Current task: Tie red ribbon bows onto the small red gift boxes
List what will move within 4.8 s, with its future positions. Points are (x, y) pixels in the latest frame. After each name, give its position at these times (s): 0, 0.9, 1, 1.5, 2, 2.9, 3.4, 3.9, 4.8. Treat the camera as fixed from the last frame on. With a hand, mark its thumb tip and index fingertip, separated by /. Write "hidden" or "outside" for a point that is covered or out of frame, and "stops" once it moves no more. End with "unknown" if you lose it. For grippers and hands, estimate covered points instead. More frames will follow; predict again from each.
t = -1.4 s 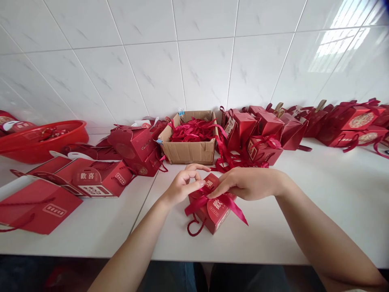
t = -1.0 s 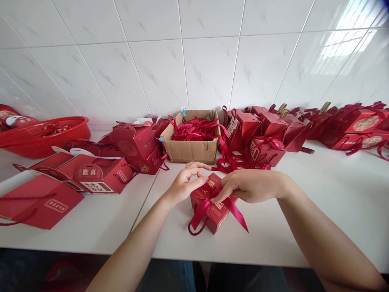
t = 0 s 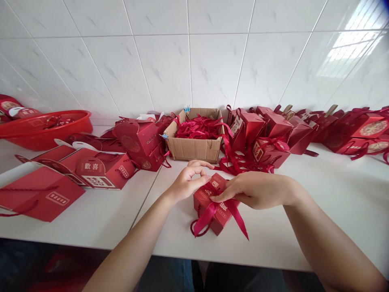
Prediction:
red satin ribbon bow: (217, 203) (221, 195) (221, 195) (221, 194) (221, 195) (220, 195) (219, 195) (219, 195) (216, 200)
left hand: (209, 178)/(202, 185) (220, 190)/(196, 192) (220, 190)/(196, 192) (221, 194)/(197, 191) (222, 194)/(197, 190) (217, 182)/(209, 192) (210, 179)/(202, 187) (208, 183)/(199, 186) (213, 183)/(199, 188)
right hand: (238, 197)/(214, 206) (232, 188)/(226, 188) (232, 187)/(228, 186) (234, 181)/(231, 182) (232, 181)/(228, 182) (231, 177)/(226, 181) (231, 175)/(231, 179) (226, 192)/(219, 195) (216, 198)/(224, 200)

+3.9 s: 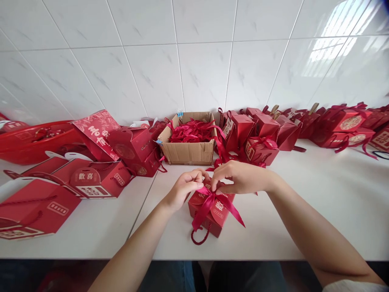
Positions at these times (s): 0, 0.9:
right hand: (221, 192)/(214, 196) (211, 199)/(219, 199)

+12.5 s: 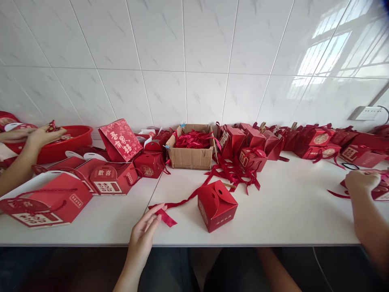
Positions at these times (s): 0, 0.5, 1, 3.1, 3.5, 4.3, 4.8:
small red gift box with petal flaps: (217, 206) (217, 206) (217, 206) (217, 206) (220, 205) (215, 213) (214, 214)
long red satin ribbon: (173, 205) (176, 205) (181, 230) hidden (262, 243) (256, 241) (246, 238)
left hand: (161, 213)/(162, 204) (163, 220)/(164, 207) (196, 270)/(193, 234) (199, 262)/(204, 251) (218, 202)/(218, 190) (214, 195)/(219, 194) (214, 187)/(217, 192)

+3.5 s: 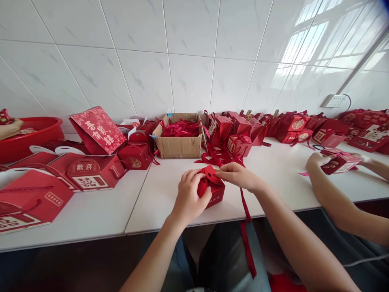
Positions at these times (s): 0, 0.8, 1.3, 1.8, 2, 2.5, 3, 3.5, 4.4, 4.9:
small red gift box with petal flaps: (210, 188) (205, 196) (204, 197) (200, 196) stops
long red satin ribbon: (246, 215) (241, 214) (233, 213) (225, 212) (215, 193) (206, 170) (217, 184) (219, 198) (220, 203) (196, 178)
left hand: (208, 186)/(208, 175) (203, 180)/(208, 179) (204, 172)/(206, 177) (196, 161)/(197, 166) (175, 145)/(176, 150) (189, 172)/(189, 167) (183, 181)/(177, 177) (180, 181)/(174, 179) (176, 167)/(178, 181) (149, 156)/(151, 161)
right hand: (215, 173)/(228, 180) (208, 177)/(219, 186) (207, 168)/(202, 169) (203, 190)/(198, 162) (203, 189)/(200, 162) (205, 134)/(205, 141) (208, 151)/(208, 161) (192, 175)/(198, 185) (188, 178)/(193, 189) (212, 191)/(213, 170)

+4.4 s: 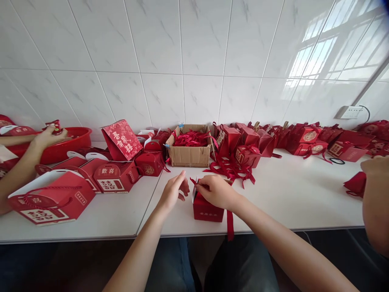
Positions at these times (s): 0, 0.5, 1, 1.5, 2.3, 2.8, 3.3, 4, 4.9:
long red satin ribbon: (229, 213) (205, 186) (204, 187) (210, 182) (201, 178) (202, 176) (201, 173) (202, 172) (204, 151)
left hand: (187, 174)/(188, 188) (164, 163)/(165, 167) (147, 176)/(144, 178) (151, 152)/(147, 158) (182, 117)/(179, 129) (196, 131)/(197, 127) (203, 117)/(202, 115) (205, 117)/(199, 122) (221, 127)/(213, 126)
right hand: (198, 186)/(202, 196) (221, 199)/(222, 178) (240, 198)/(246, 212) (256, 164)/(259, 178) (244, 141)/(238, 148) (232, 142)/(224, 136) (230, 136)/(223, 124) (230, 135)/(225, 118) (212, 133)/(214, 126)

